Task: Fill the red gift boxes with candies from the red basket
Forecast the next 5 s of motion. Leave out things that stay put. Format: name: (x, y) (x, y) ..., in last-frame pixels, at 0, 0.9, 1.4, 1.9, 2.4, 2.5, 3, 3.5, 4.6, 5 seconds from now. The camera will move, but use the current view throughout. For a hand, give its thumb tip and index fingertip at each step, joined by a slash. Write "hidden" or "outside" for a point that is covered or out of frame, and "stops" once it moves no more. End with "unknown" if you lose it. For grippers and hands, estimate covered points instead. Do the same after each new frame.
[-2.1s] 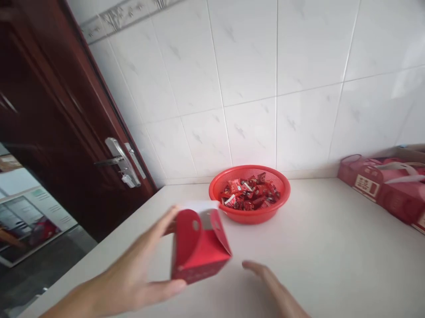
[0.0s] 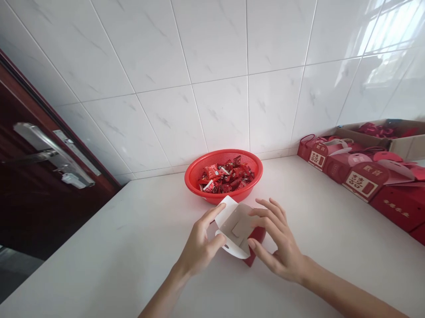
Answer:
small red gift box: (239, 231) (231, 238) (233, 227) stops
handful of red wrapped candies: hidden hidden hidden hidden hidden hidden hidden (229, 168) (222, 177) (223, 176)
left hand: (222, 234)/(227, 203) (212, 243)/(213, 210) (218, 237)/(216, 200) (205, 197)/(203, 189) (227, 198)/(226, 185) (228, 199)/(228, 182) (229, 191)/(235, 183) (233, 166)/(229, 170) (224, 170)/(226, 173) (226, 172)/(227, 169)
right hand: (251, 238)/(250, 232) (248, 245)/(248, 220) (249, 234)/(245, 213) (268, 211)/(258, 199) (256, 212)/(252, 209) stops

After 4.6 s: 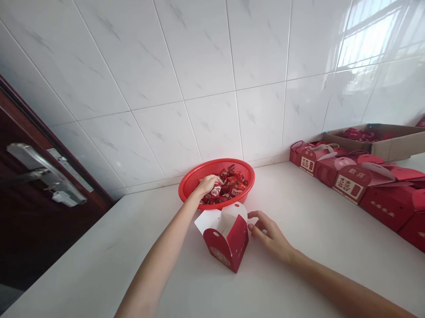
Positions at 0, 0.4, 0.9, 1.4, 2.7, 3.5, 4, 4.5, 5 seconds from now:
handful of red wrapped candies: (216, 187) (218, 185) (221, 187) (222, 179) (227, 171) (229, 170) (230, 170) (233, 171) (234, 171)
left hand: (218, 180)/(221, 183) (220, 182)/(221, 178) (226, 192)/(226, 184) (227, 178)/(227, 173) (209, 203)/(211, 199) (216, 179)/(217, 170) (217, 170)/(217, 169) (226, 173)/(230, 174) (211, 203)/(217, 200)
right hand: (250, 223)/(246, 219) (250, 223)/(246, 220) (251, 223)/(246, 219) (255, 197)/(251, 196) (224, 174)/(229, 174) stops

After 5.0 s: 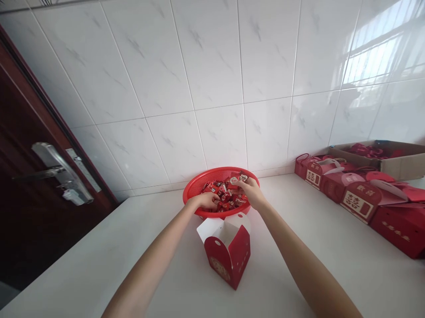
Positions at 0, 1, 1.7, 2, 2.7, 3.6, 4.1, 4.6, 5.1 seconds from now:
left hand: (214, 211)/(220, 208) (228, 199)/(228, 192) (227, 186)/(221, 184) (223, 184)/(221, 179) (227, 191)/(226, 183) (225, 183)/(226, 182) (229, 213)/(233, 205) (236, 196)/(234, 194) (222, 192)/(226, 190)
right hand: (232, 181)/(233, 180) (234, 179)/(236, 180) (235, 179)/(237, 180) (234, 180)/(237, 179) (230, 184)/(230, 186) (230, 182)/(232, 186) (237, 177)/(238, 179) (239, 175)/(241, 178) (242, 174)/(246, 176)

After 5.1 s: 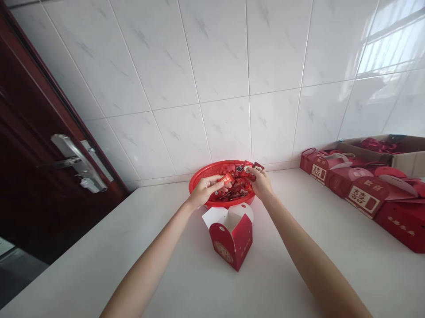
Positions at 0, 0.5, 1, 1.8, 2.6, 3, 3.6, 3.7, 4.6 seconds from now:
small red gift box: (230, 237) (230, 240) (236, 250) (246, 256) (239, 245) stops
handful of red wrapped candies: (248, 170) (240, 173) (236, 226) (246, 227) (235, 217) (233, 221) (232, 216) (234, 217) (234, 220)
left hand: (226, 183)/(230, 182) (216, 218)/(221, 216) (213, 244)/(226, 221) (252, 270)/(244, 220) (237, 252)/(229, 212) (236, 252)/(222, 208) (235, 250)/(228, 225) (234, 250)/(227, 223) (234, 250)/(223, 214)
right hand: (246, 166)/(250, 169) (238, 168)/(242, 170) (235, 221)/(235, 224) (247, 219)/(242, 223) (230, 211)/(240, 215) (228, 214)/(231, 217) (232, 205)/(234, 208) (232, 204)/(236, 207) (229, 207)/(236, 211)

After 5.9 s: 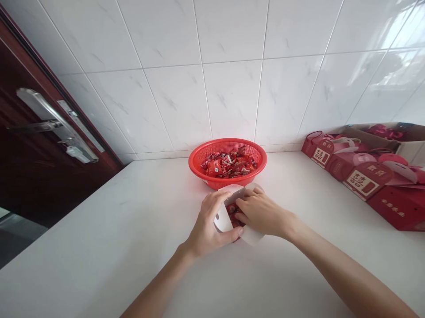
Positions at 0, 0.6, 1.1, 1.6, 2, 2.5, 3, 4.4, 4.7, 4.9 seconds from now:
small red gift box: (238, 217) (246, 219) (247, 219) (248, 219) (249, 219) (252, 221) (250, 217) (246, 214) (248, 218) (248, 217)
handful of red wrapped candies: (235, 213) (240, 217) (248, 215) (248, 219) (243, 226) (244, 218) (248, 206) (239, 215) (249, 217) (245, 219)
left hand: (239, 225)/(233, 194) (241, 230)/(240, 201) (242, 231)/(241, 203) (242, 231)/(242, 204) (243, 232)/(243, 205) (245, 234)/(245, 205) (244, 230)/(242, 204) (241, 224)/(237, 199) (243, 227)/(239, 201) (242, 227)/(240, 201)
right hand: (240, 213)/(244, 221) (248, 222)/(240, 221) (257, 201)/(243, 205) (254, 205)/(249, 216) (253, 225)/(253, 238) (244, 227)/(252, 234) (248, 222)/(249, 229) (246, 218)/(252, 230) (258, 209)/(253, 216) (256, 220)/(256, 231)

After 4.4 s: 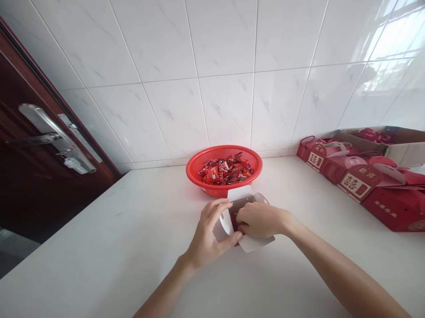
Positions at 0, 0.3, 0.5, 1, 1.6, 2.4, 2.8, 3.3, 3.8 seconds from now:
small red gift box: (243, 220) (245, 224) (245, 224) (243, 219) (241, 220) (236, 221) (238, 221) (236, 223) (235, 224)
handful of red wrapped candies: (236, 222) (246, 223) (242, 225) (240, 220) (241, 220) (241, 220) hidden hidden hidden
left hand: (238, 231)/(233, 206) (240, 234)/(236, 208) (239, 234)/(236, 208) (238, 230)/(233, 203) (234, 225)/(228, 203) (224, 218)/(226, 210) (229, 226)/(233, 219) (233, 220)/(227, 205) (232, 218)/(233, 214)
right hand: (243, 225)/(250, 237) (255, 215)/(250, 222) (253, 226)/(253, 237) (246, 210)/(240, 214) (250, 197)/(242, 195) (247, 210)/(241, 196) (243, 213)/(232, 199) (244, 207)/(238, 204) (239, 216)/(241, 221)

